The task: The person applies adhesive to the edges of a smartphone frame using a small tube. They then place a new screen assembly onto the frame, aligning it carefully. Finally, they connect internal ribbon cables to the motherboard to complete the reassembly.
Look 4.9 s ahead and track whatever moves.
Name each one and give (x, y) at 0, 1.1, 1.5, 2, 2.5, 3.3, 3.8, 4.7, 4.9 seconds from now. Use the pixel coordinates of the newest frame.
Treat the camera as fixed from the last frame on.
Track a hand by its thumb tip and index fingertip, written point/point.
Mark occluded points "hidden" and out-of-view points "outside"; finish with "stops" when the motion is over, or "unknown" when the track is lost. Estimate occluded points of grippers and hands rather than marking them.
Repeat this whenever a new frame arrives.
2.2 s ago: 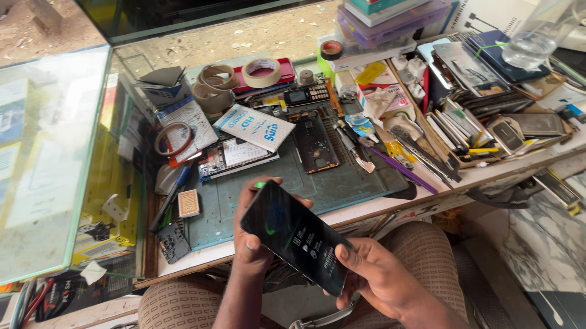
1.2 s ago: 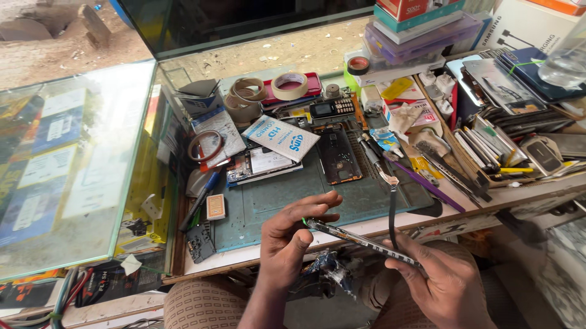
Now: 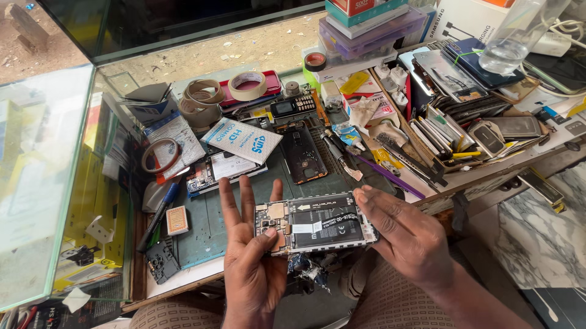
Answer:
opened smartphone with new screen: (316, 222) (355, 220) (376, 212) (379, 195) (389, 196) (391, 198) (330, 198) (281, 199) (279, 201)
white and blue HD+ combo packet: (242, 140) (242, 140) (235, 134) (219, 190) (255, 208) (253, 204) (269, 204) (289, 221) (289, 221)
left hand: (276, 233)/(224, 173) (272, 170)/(255, 145) (254, 146)/(247, 141) (170, 213)/(161, 201) (214, 221)/(214, 203) (212, 220)/(215, 205) (240, 227)/(232, 209) (233, 231)/(231, 207) (233, 230)/(232, 208)
right hand: (361, 227)/(359, 193) (394, 228)/(377, 222) (419, 220)/(401, 214) (420, 205)/(403, 196) (433, 208)/(415, 200) (436, 209)/(418, 199) (365, 191)/(353, 186) (279, 181)/(295, 163) (279, 174)/(295, 162)

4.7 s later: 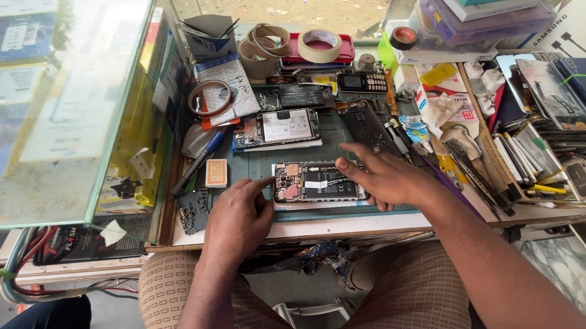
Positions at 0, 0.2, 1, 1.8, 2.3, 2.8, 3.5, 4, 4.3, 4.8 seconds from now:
right hand: (335, 164)/(345, 148) (336, 157)/(346, 146) (342, 199)/(326, 162) (316, 200)/(306, 191) (313, 200)/(300, 190) (315, 199)/(300, 191) (317, 200)/(300, 191) (317, 201)/(300, 190) (316, 199)/(302, 190) (314, 197)/(304, 187)

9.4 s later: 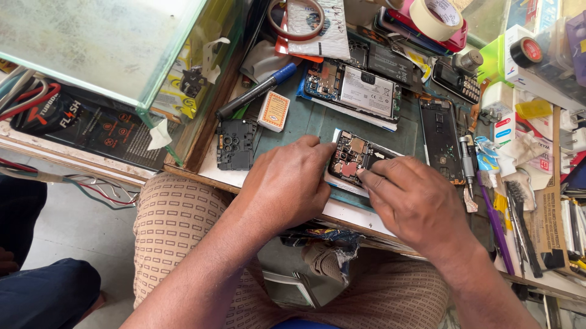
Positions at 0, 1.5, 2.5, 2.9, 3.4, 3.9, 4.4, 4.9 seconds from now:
left hand: (320, 179)/(331, 148) (320, 184)/(328, 151) (318, 184)/(330, 149) (318, 185)/(329, 148) (320, 185)/(328, 149) (318, 190)/(327, 152) (334, 213)/(341, 189) (326, 224)/(341, 188)
right hand: (367, 189)/(364, 175) (374, 199)/(364, 175) stops

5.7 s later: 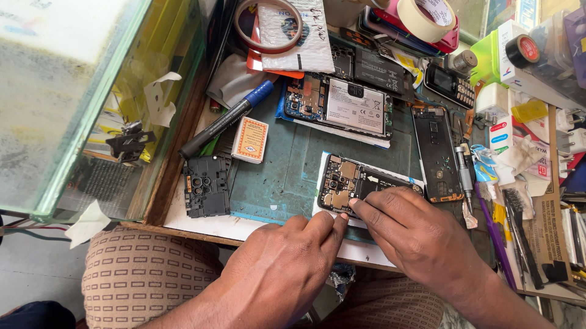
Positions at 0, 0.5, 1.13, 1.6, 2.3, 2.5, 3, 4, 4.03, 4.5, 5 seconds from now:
left hand: (318, 262)/(332, 215) (316, 261)/(324, 230) (319, 260)/(329, 225) (318, 260)/(329, 220) (318, 257)/(327, 219) (319, 256)/(326, 221) (318, 256)/(327, 220) (316, 260)/(323, 232) (316, 260)/(324, 231) (318, 260)/(328, 223) (317, 264)/(332, 218)
right hand: (372, 232)/(356, 203) (372, 233)/(353, 205) (373, 228)/(360, 206) (371, 230)/(355, 204) (368, 231)/(354, 207) (369, 231)/(356, 207) (367, 230)/(355, 204) (367, 224)/(358, 203) (367, 224)/(358, 203) (360, 229)/(351, 204) (356, 226)/(353, 203)

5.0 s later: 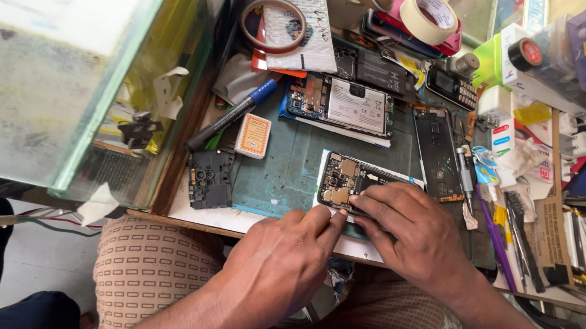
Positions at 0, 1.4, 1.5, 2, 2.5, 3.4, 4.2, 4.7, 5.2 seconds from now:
left hand: (320, 258)/(335, 214) (316, 264)/(333, 216) (315, 266)/(333, 217) (324, 260)/(342, 216) (367, 191)/(346, 182) (333, 187)/(316, 181) (359, 201)/(323, 179) (376, 200)/(347, 187) (381, 208)/(363, 200)
right hand: (359, 222)/(356, 199) (362, 213)/(352, 194) (367, 207)/(357, 192) (376, 211)/(361, 192) (476, 214)/(476, 203) (378, 245)/(383, 203) (407, 227)/(429, 198) (410, 230)/(426, 205) (437, 229)/(440, 223)

